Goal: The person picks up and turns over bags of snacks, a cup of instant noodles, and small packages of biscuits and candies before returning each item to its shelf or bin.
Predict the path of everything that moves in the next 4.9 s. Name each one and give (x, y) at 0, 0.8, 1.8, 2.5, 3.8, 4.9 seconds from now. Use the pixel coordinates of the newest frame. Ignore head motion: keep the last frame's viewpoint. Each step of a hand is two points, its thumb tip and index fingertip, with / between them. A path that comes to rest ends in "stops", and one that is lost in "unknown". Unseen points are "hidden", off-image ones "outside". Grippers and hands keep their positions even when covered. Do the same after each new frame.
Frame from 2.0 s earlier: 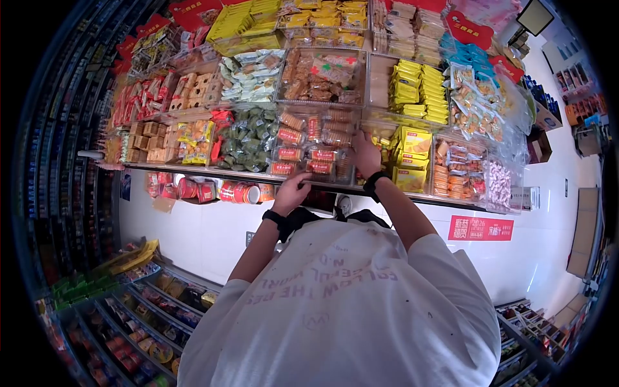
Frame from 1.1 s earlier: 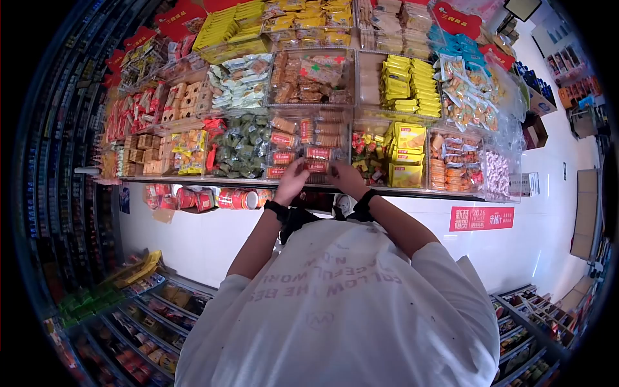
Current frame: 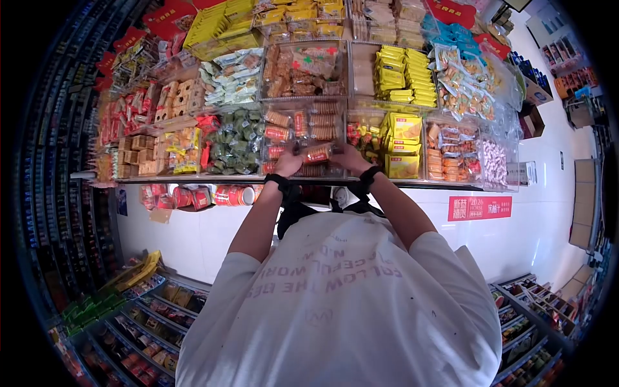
left hand: (301, 148)/(294, 141) (313, 156)/(310, 146) (288, 154)/(285, 146) (260, 167)/(260, 162) (257, 151)/(265, 145) (259, 162)/(258, 148)
right hand: (329, 153)/(328, 145) (338, 156)/(343, 144) (340, 152)/(343, 141) (285, 169)/(293, 166) (286, 160)/(297, 151) (275, 139)/(283, 132)

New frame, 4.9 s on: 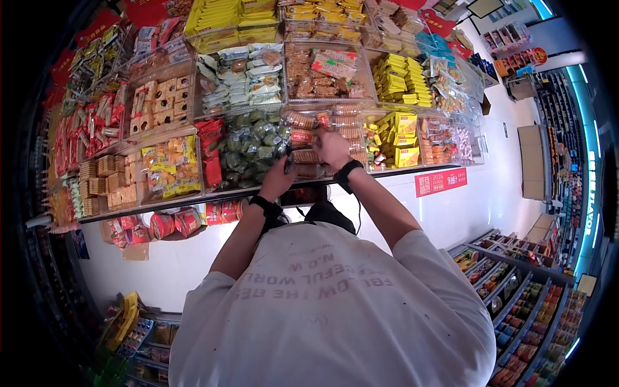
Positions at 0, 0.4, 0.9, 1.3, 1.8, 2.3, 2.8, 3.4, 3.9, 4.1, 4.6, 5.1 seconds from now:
left hand: (295, 167)/(286, 154) (290, 170)/(285, 162) (298, 169)/(301, 170) (302, 169)/(307, 169) (301, 165)/(307, 164) (301, 163)/(307, 156) (296, 160)/(304, 162) (296, 155)/(302, 156) (294, 160)/(301, 160) (294, 159)/(301, 159) (292, 160)/(300, 160) (293, 151)/(295, 151)
right hand: (313, 143)/(319, 134) (308, 140)/(313, 124) (315, 148)/(316, 141) (306, 125)/(302, 115) (309, 124)/(302, 111) (309, 122)/(307, 104) (312, 167)/(301, 129) (300, 150)/(296, 123) (300, 139)/(301, 127) (305, 139)/(305, 127) (300, 145)/(299, 136) (297, 128)/(295, 119)

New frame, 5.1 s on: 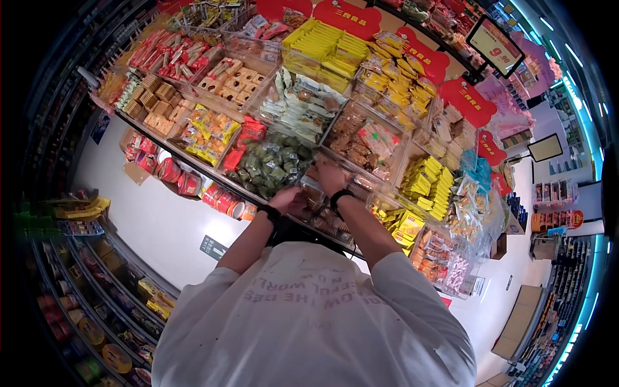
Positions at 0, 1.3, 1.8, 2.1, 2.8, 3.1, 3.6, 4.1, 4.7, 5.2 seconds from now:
small clear biscuit pack with red label: hidden (312, 178) (314, 174) (316, 174) (320, 174) stops
small clear biscuit pack with red label: (342, 180) (342, 180) (342, 180) (342, 180) (342, 180) (342, 180) (342, 180) (342, 180) (343, 177) (337, 203)
left hand: (299, 186)/(302, 188) (307, 189)/(298, 194) (304, 179)/(301, 181) (303, 182)/(298, 182) (310, 163)/(315, 160) (311, 170)/(320, 163) (303, 187)/(320, 174) (298, 208)/(312, 201) (297, 209)/(307, 200) (294, 207)/(309, 194)
right hand: (315, 171)/(319, 164) (317, 181)/(316, 166) (317, 181)/(323, 166) (316, 192)/(317, 171) (313, 185)/(317, 170) (320, 178)/(321, 170) (309, 208)/(318, 204) (326, 199)/(333, 190) (342, 188)/(346, 169) (329, 213)/(343, 190)

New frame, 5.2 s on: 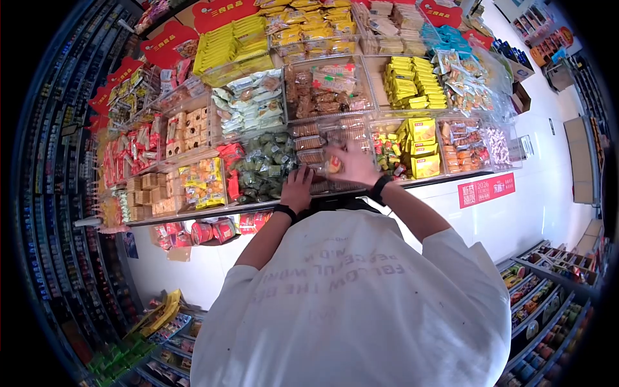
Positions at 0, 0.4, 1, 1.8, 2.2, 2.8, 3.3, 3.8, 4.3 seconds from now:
small clear biscuit pack with red label: (334, 161) (318, 174) (318, 189) (313, 185) (313, 177) (315, 180) (310, 185) stops
left hand: (306, 189)/(310, 169) (302, 177)/(311, 159) (311, 192)/(312, 180) (304, 185)/(296, 176) (318, 189)/(323, 169) (315, 177)/(321, 169) (333, 188)/(332, 172) (343, 190)/(336, 174) (343, 189)/(339, 175)
right hand: (332, 174)/(329, 146) (320, 187)/(330, 167) (324, 186)/(331, 169) (337, 182)/(326, 169) (350, 169)/(344, 170) (364, 193)/(371, 170) (365, 170)/(372, 160) (365, 174)/(373, 159) (372, 174)/(376, 157)

